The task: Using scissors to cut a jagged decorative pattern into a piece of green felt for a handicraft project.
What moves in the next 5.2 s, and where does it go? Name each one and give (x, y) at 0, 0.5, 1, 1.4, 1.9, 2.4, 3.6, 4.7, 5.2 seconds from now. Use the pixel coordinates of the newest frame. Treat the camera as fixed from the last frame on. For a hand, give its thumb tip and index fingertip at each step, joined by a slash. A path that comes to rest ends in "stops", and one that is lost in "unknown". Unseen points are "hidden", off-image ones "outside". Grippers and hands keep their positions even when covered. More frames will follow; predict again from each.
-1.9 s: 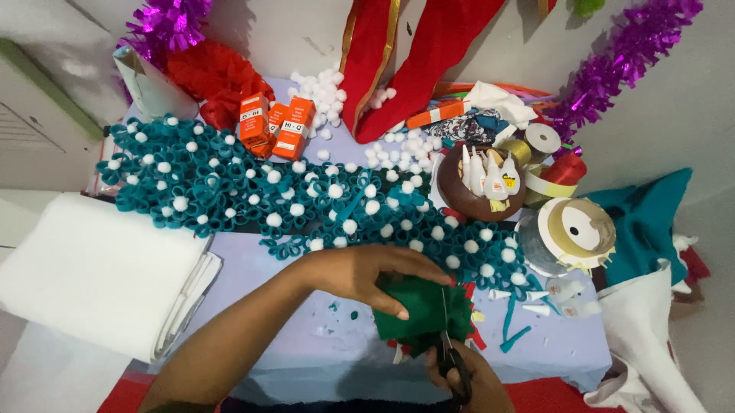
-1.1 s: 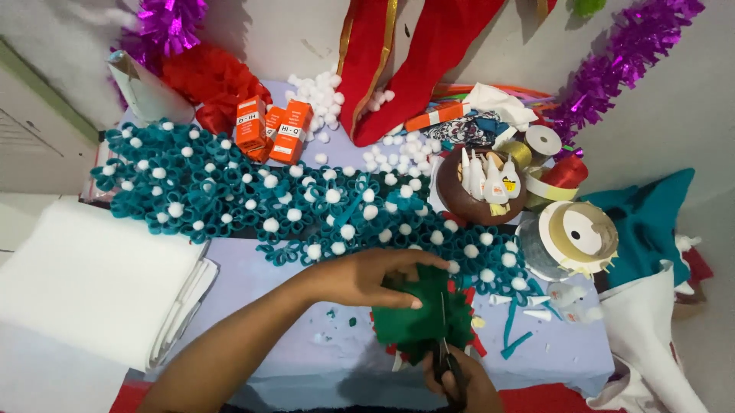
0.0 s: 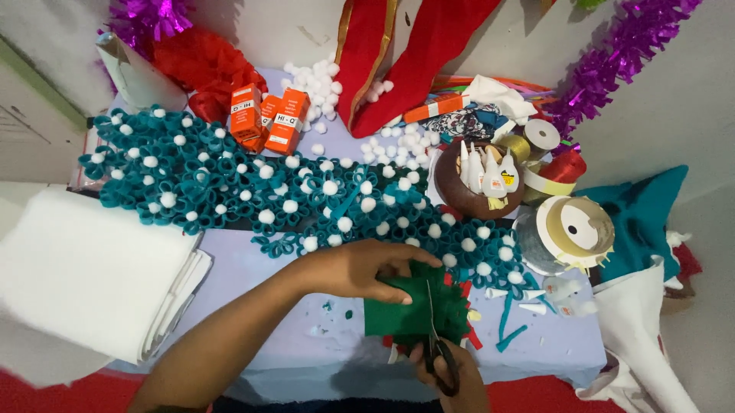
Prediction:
black-handled scissors: (434, 338) (430, 338) (433, 337) (435, 340) (433, 337) (438, 354) (441, 351) (438, 343) (433, 340)
green felt piece: (402, 302) (405, 296) (400, 304) (401, 303) (400, 302) (406, 281) (407, 288) (409, 290) (405, 301)
left hand: (409, 299)/(438, 263) (410, 294)/(438, 258) (408, 305)/(439, 264) (407, 303)/(438, 263) (407, 302)/(438, 264) (409, 272)/(418, 269) (406, 288)/(436, 265) (411, 290)/(440, 267) (407, 304)/(446, 280)
right hand: (437, 348)/(417, 352) (433, 345)/(412, 357) (439, 347)/(414, 357) (439, 352)/(417, 360) (435, 351)/(422, 361) (441, 373)/(420, 359) (439, 372)/(427, 374) (440, 362)/(421, 361) (440, 362)/(414, 358)

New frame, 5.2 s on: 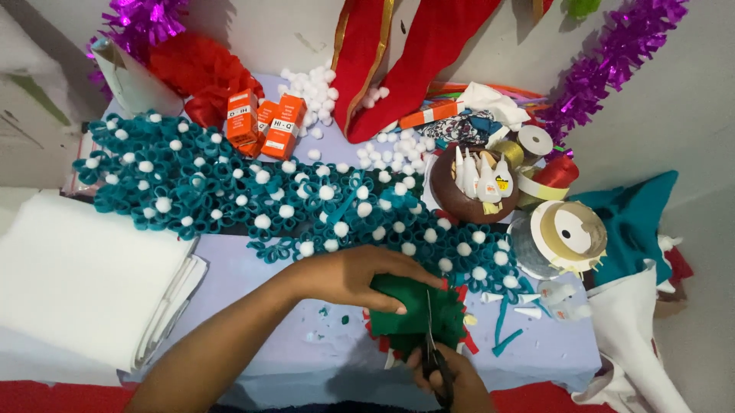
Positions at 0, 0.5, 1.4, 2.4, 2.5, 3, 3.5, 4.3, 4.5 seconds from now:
left hand: (405, 308)/(443, 285) (407, 308)/(444, 285) (408, 304)/(426, 284) (414, 297)/(442, 274) (413, 295)/(442, 272) (411, 309)/(444, 282) (409, 312)/(446, 279) stops
right hand: (438, 367)/(411, 364) (435, 358)/(415, 365) (442, 348)/(417, 359) (436, 355)/(414, 360) (435, 359)/(415, 360) (431, 352)/(415, 357) (431, 349)/(414, 356) (441, 345)/(424, 358) (444, 349)/(421, 362)

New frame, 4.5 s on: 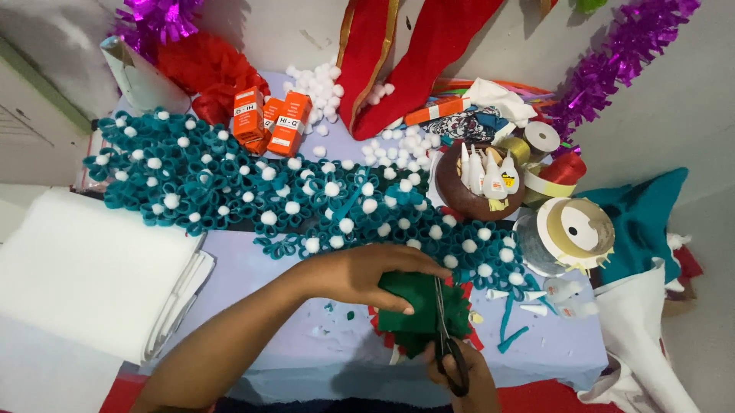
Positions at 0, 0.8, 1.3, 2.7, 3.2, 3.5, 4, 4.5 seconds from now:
black-handled scissors: (443, 336) (458, 324) (451, 325) (463, 332) (451, 328) (441, 340) (438, 346) (435, 352)
green felt piece: (411, 302) (406, 280) (396, 294) (410, 249) (408, 239) (411, 244) (413, 270) (411, 275)
left hand: (411, 309)/(448, 276) (407, 289)/(435, 237) (398, 295)/(425, 274) (410, 251)/(408, 220) (408, 237)/(408, 232) (410, 245)/(417, 239) (412, 274)/(431, 259) (411, 279)/(439, 255)
right hand: (447, 344)/(425, 357) (476, 338)/(444, 361) (476, 330)/(443, 363) (487, 340)/(433, 358) (472, 341)/(418, 353) (456, 356)/(411, 365) (449, 377)/(401, 355) (437, 384)/(406, 364)

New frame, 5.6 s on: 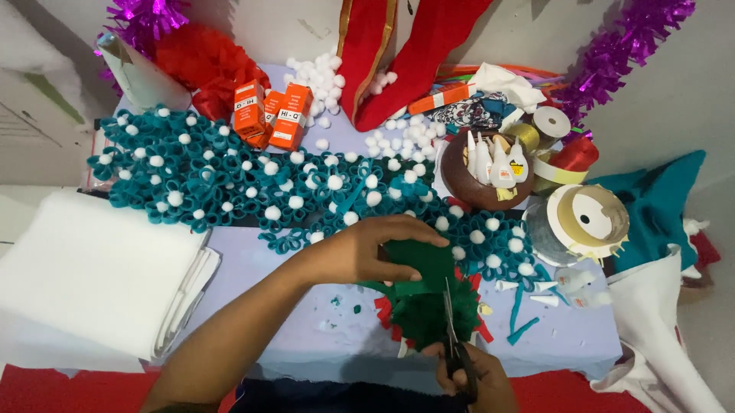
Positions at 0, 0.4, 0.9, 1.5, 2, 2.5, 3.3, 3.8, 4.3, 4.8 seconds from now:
green felt piece: (418, 266) (418, 265) (417, 262) (417, 271) (418, 271) (419, 276) (419, 268) (423, 278) stops
left hand: (417, 277)/(444, 245) (415, 275)/(442, 241) (413, 269)/(439, 235) (416, 283)/(444, 249) (417, 285)/(446, 249) (417, 287)/(447, 254) (415, 279)/(445, 241) (420, 289)/(453, 254) stops

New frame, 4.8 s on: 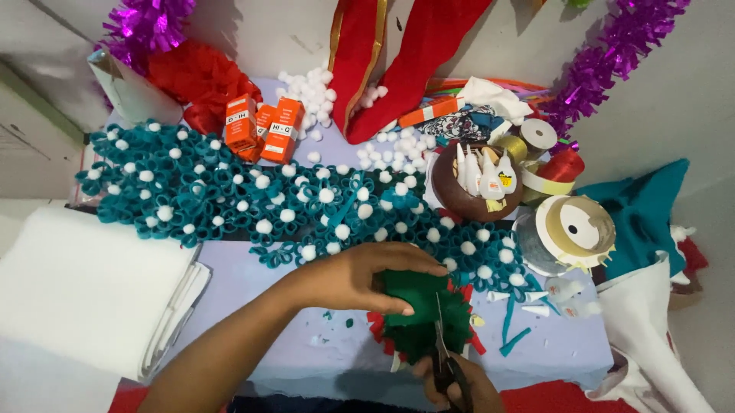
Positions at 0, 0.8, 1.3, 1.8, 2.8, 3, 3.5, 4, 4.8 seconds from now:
black-handled scissors: (442, 350) (445, 352) (442, 346) (442, 344) (445, 340) (443, 342) (442, 344) (443, 339) (447, 331)
green felt piece: (413, 297) (410, 281) (414, 299) (413, 303) (413, 301) (411, 296) (414, 307) (416, 310) (418, 299)
left hand: (409, 311)/(443, 271) (407, 296)/(436, 252) (415, 311)/(446, 275) (412, 314)/(445, 277) (412, 311)/(446, 270) (410, 308)/(442, 267) (411, 322)/(449, 275) (413, 326)/(451, 275) (414, 311)/(429, 282)
right hand: (451, 375)/(416, 369) (458, 382)/(417, 370) (449, 366)/(413, 360) (445, 355)/(415, 359) (446, 351)/(426, 358) (444, 356)/(424, 360) (443, 360)/(415, 360) (446, 349)/(418, 357) (450, 343)/(429, 350)

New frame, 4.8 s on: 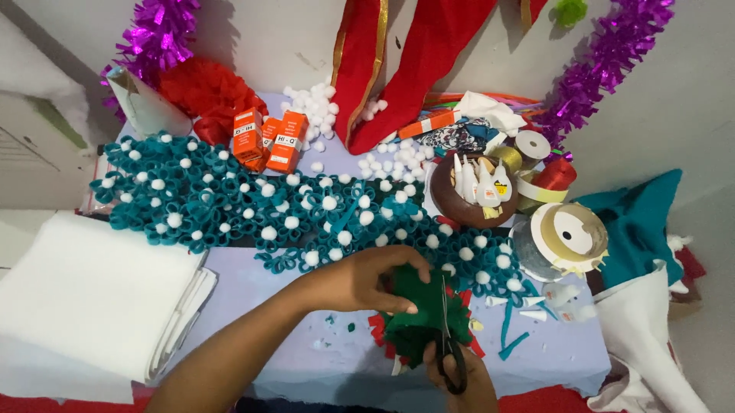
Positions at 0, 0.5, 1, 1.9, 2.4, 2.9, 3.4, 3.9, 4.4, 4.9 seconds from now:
black-handled scissors: (447, 335) (446, 341) (447, 338) (437, 351) (439, 345) (439, 351) (438, 354) (439, 354) (454, 337) (449, 345)
green felt piece: (418, 298) (418, 303) (419, 307) (414, 282) (413, 280) (414, 283) (414, 287) (413, 295) (413, 289) (409, 285)
left hand: (414, 310)/(428, 283) (413, 312)/(428, 294) (414, 319)/(430, 299) (413, 294)/(437, 260) (413, 291)/(436, 257) (412, 298)/(438, 257) (413, 304)/(436, 280) (413, 308)/(439, 287) (409, 300)/(438, 272) (408, 293)/(434, 265)
right hand: (449, 346)/(429, 355) (448, 355)/(419, 359) (448, 353)/(424, 356) (437, 373)/(409, 363) (437, 359)/(416, 364) (446, 374)/(415, 367) (428, 358)/(422, 367) (428, 355)/(427, 362) (458, 352)/(426, 360) (452, 359)/(421, 367)

